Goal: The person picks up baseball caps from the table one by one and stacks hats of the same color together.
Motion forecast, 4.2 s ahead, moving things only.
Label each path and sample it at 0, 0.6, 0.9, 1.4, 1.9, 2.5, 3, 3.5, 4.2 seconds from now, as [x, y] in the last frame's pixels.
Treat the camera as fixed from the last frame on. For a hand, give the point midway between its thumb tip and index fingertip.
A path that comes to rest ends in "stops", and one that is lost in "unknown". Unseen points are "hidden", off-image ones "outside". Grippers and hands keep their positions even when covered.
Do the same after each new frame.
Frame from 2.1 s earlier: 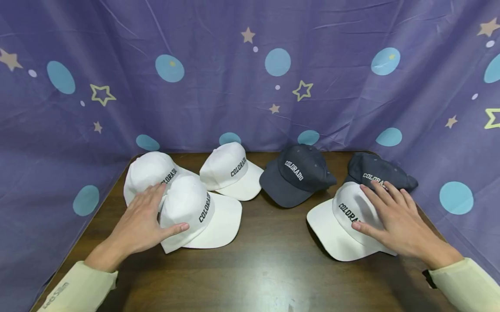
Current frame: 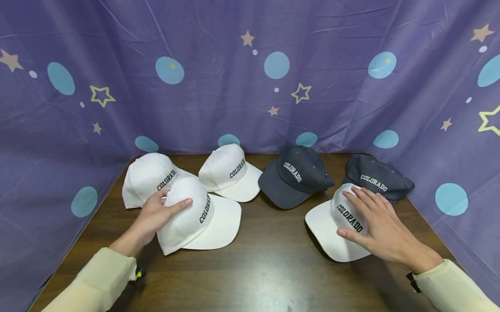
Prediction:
white baseball cap: [196, 215] [198, 216] [198, 217] [199, 221] [203, 225] [211, 228] [214, 228] [216, 231] [225, 237]
left hand: [176, 195] [180, 196] [180, 193] [185, 194] [192, 193] [209, 194] [213, 193] [220, 194] [231, 202]

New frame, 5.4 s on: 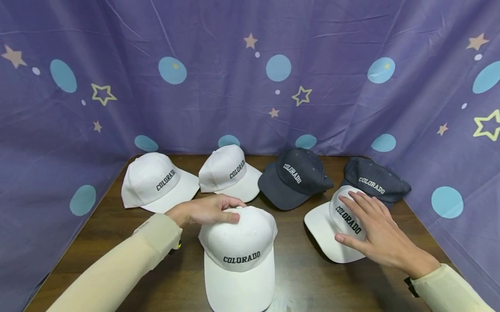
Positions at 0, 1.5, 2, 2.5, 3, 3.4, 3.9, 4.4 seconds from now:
left hand: [239, 217] [226, 203] [213, 196] [204, 200] unknown

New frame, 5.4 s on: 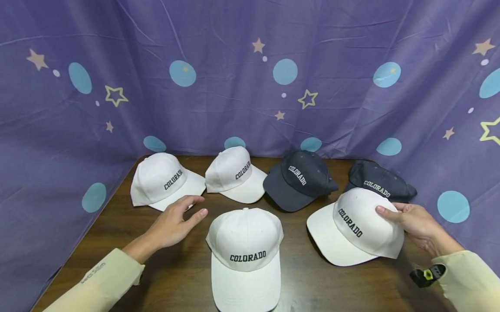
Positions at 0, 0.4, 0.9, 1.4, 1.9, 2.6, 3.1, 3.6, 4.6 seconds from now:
white baseball cap: [355, 226] [357, 225] [359, 226] [357, 226] [351, 228] [337, 224] [325, 221] [321, 221] [297, 227]
right hand: [370, 209] [369, 206] [371, 204] [369, 202] [363, 201] [349, 196] [336, 191] [334, 186] [309, 189]

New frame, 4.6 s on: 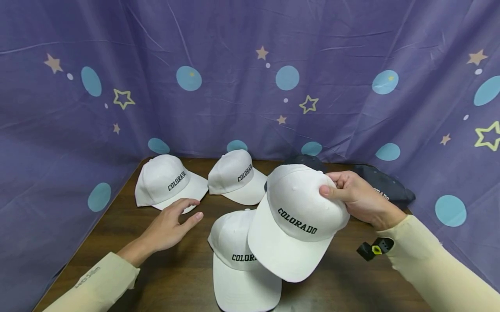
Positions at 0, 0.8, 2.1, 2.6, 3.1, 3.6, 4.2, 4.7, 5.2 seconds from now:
white baseball cap: [298, 221] [280, 229] [256, 244] [251, 251] [249, 258] [248, 256] stops
right hand: [309, 190] [288, 197] [261, 210] [252, 218] [249, 224] [247, 217] [245, 216] [246, 215] [254, 207]

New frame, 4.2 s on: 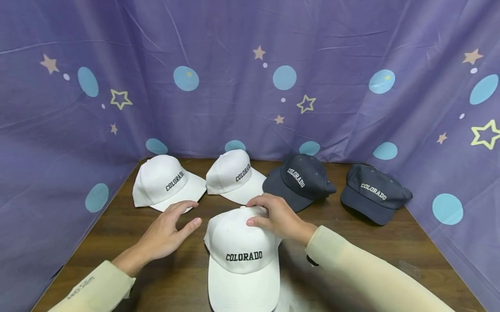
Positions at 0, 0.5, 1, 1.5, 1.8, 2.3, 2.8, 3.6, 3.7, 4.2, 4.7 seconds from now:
right hand: [242, 216] [244, 215] [252, 207] [269, 195] [275, 192] [287, 185] [298, 178] [306, 169] [307, 169] [310, 170] [310, 173]

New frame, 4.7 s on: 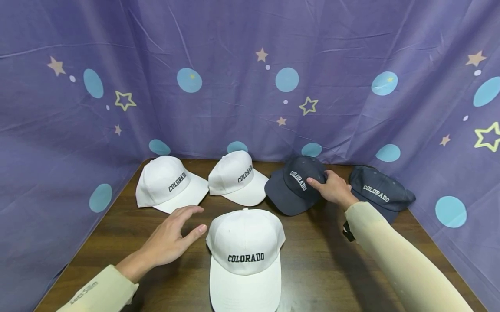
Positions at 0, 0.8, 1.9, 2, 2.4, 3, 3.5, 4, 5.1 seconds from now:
navy baseball cap: [298, 185] [301, 187] [308, 186] [310, 186] [313, 187] [320, 193] [325, 201] [329, 212] [334, 236]
right hand: [312, 175] [315, 179] [317, 169] [318, 169] [322, 168] [329, 172] [337, 177] [340, 187] [345, 205]

